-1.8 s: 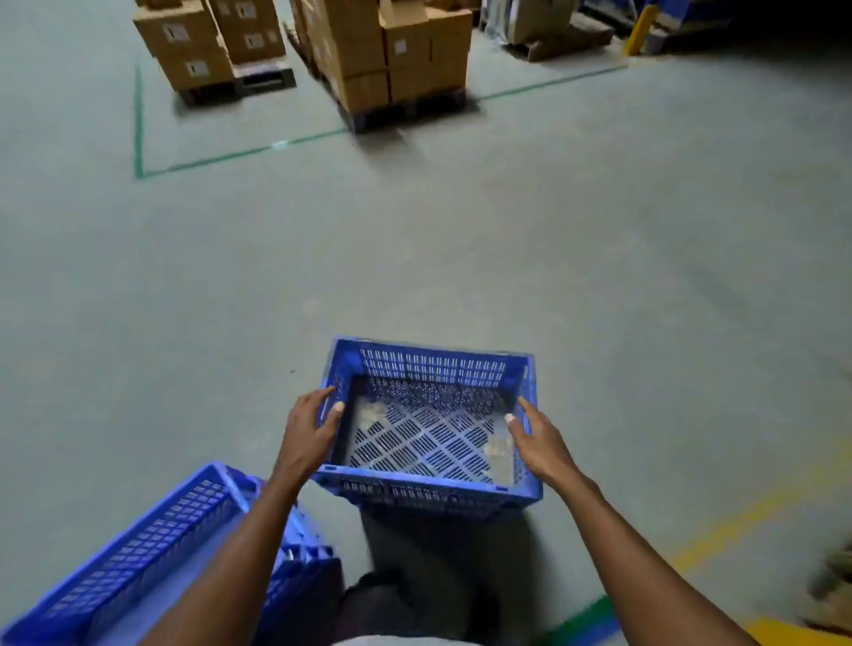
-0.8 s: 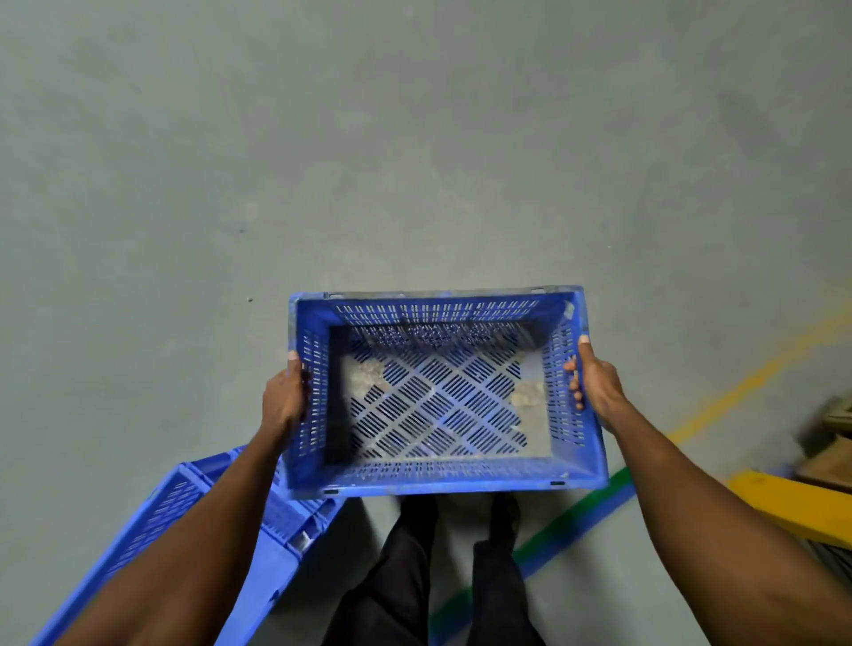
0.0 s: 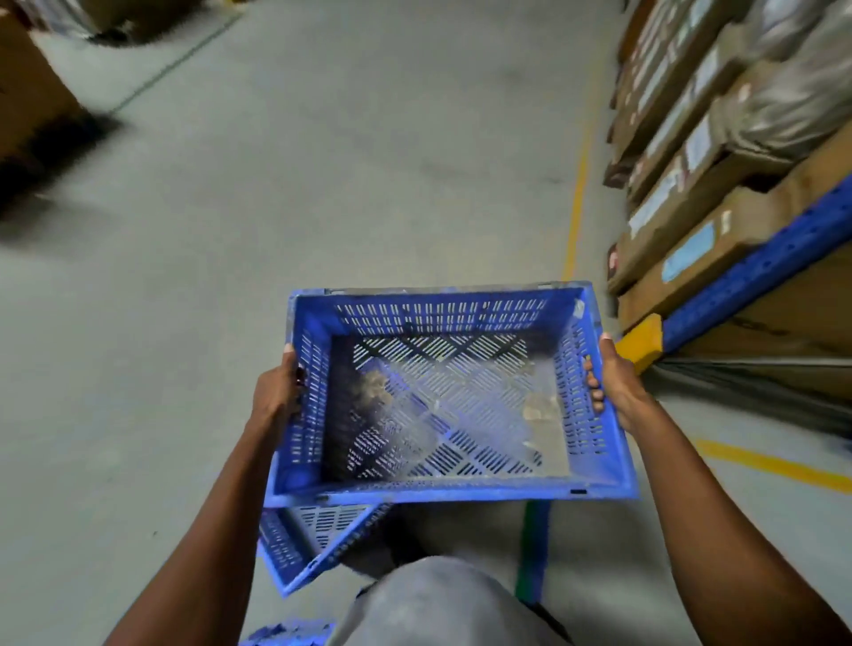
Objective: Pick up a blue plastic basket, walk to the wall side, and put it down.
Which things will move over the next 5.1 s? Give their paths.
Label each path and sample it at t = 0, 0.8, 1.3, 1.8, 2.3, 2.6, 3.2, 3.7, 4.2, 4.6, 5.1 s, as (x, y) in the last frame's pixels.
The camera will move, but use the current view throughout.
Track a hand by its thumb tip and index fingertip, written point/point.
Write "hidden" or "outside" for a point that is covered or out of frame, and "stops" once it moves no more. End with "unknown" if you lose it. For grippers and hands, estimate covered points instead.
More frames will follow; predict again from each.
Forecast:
dusty blue plastic basket with lattice bottom: (447, 397) outside outside outside outside outside outside outside outside stops
left hand: (290, 341)/(303, 382) outside outside outside outside outside outside outside outside outside outside
right hand: (602, 333)/(587, 371) outside outside unknown

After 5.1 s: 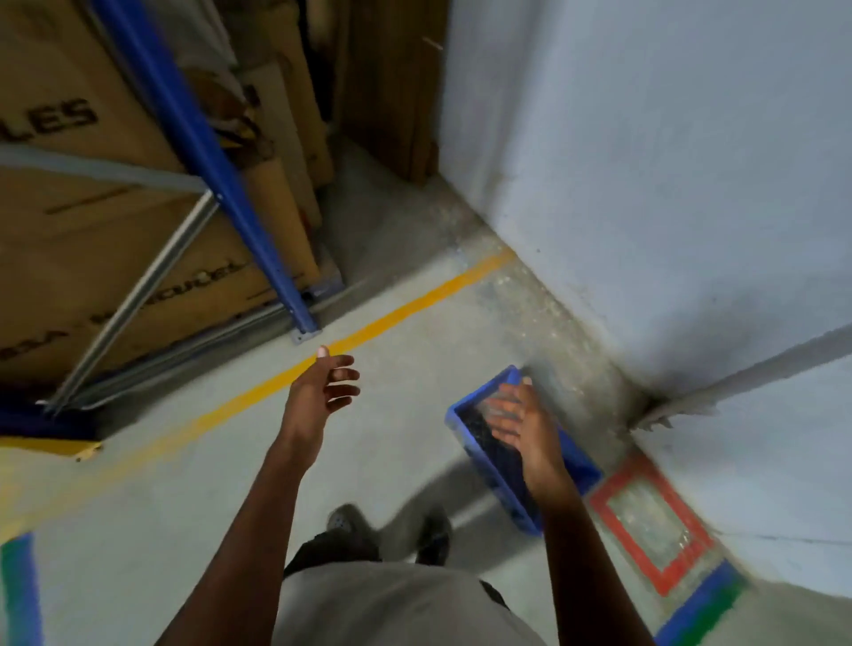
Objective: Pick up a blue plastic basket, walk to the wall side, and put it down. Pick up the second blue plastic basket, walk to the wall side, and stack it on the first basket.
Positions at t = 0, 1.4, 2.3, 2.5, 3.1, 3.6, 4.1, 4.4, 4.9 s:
left hand: (326, 352)/(356, 366) outside outside outside outside outside unknown
right hand: (517, 384)/(495, 395) outside outside outside outside outside outside unknown

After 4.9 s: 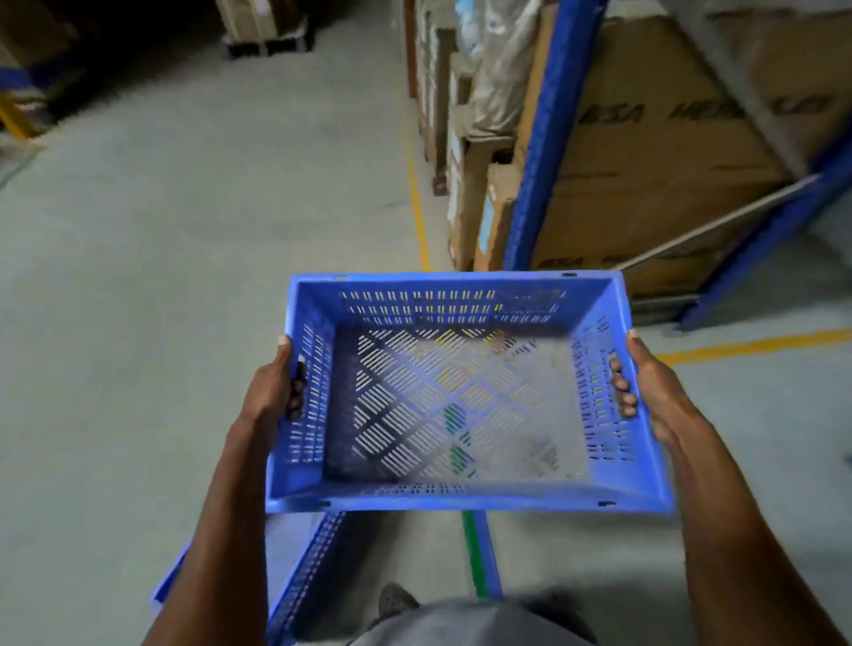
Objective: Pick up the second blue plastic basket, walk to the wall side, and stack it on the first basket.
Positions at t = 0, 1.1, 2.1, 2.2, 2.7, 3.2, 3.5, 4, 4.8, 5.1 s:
blue plastic basket with grey lattice bottom: (462, 396) outside outside outside outside outside outside outside stops
left hand: (288, 335)/(305, 373) outside outside outside outside outside outside outside outside outside
right hand: (631, 330)/(620, 369) outside outside outside outside outside outside outside outside outside

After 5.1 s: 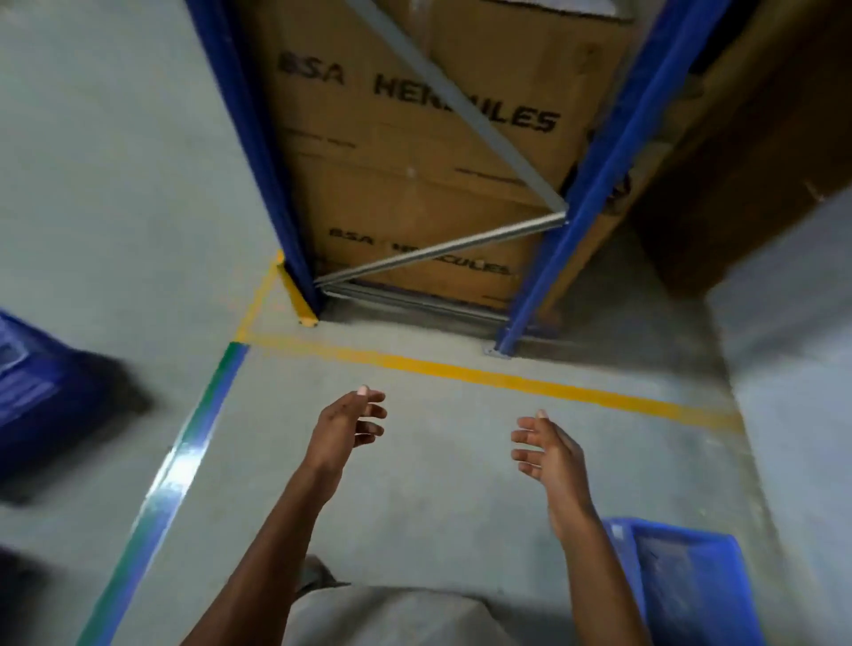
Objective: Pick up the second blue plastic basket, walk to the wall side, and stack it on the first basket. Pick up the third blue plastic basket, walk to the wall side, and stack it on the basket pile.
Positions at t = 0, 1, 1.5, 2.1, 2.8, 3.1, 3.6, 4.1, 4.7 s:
left hand: (365, 392)/(387, 402) outside outside outside outside outside outside outside outside
right hand: (537, 416)/(515, 430) outside outside outside outside outside outside outside outside

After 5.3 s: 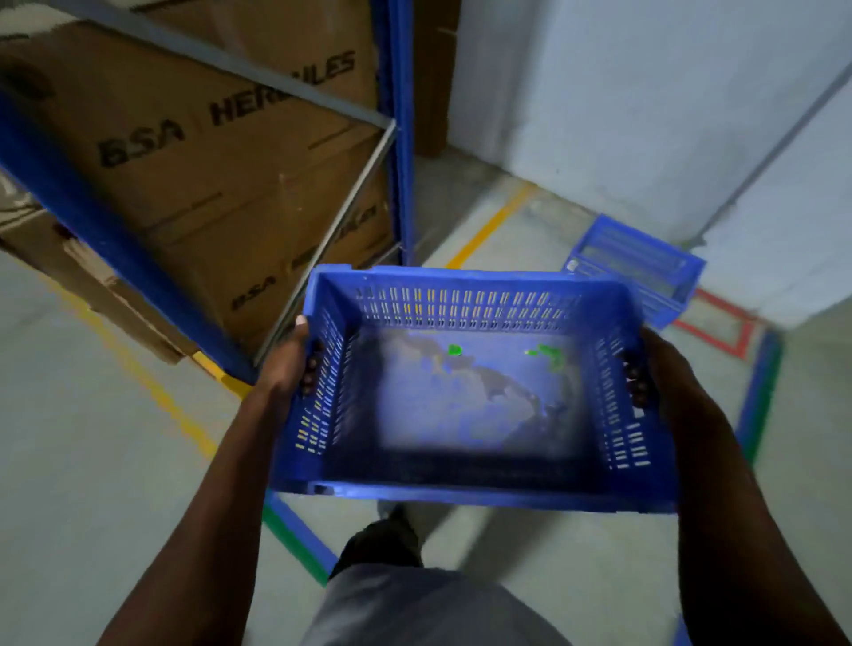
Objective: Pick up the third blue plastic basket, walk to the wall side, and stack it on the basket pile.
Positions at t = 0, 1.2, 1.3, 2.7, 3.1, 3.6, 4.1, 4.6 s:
blue plastic basket with stained solid bottom: (473, 390) (715, 185) (712, 180) (660, 227) stops
left hand: (304, 315)/(322, 347) (630, 126)/(627, 146) (630, 124)/(628, 145) (611, 188)/(610, 199) (610, 186)/(607, 199) (609, 187)/(608, 200) (612, 188)/(612, 201) (611, 188)/(599, 203)
right hand: (642, 325)/(627, 360) (833, 206)/(810, 220) (825, 196)/(801, 211) (732, 235)/(717, 249) (730, 234)/(718, 244) (734, 231)/(721, 242) (736, 234)/(721, 247) (733, 236)/(722, 252)

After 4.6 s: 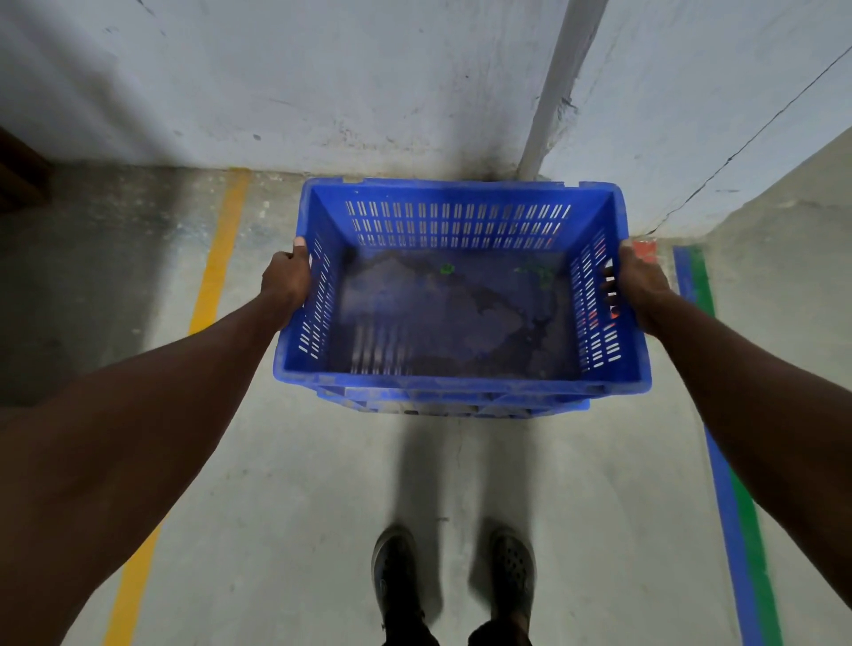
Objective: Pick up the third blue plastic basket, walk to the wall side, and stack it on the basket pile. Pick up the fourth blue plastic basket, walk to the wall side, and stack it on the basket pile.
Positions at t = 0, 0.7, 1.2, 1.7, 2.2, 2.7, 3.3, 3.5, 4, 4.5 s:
blue plastic basket with stained solid bottom: (462, 292) (478, 302) (478, 302) hidden hidden hidden hidden hidden hidden hidden
left hand: (294, 234)/(301, 268) outside/(19, 480) unknown
right hand: (616, 240)/(604, 274) outside unknown

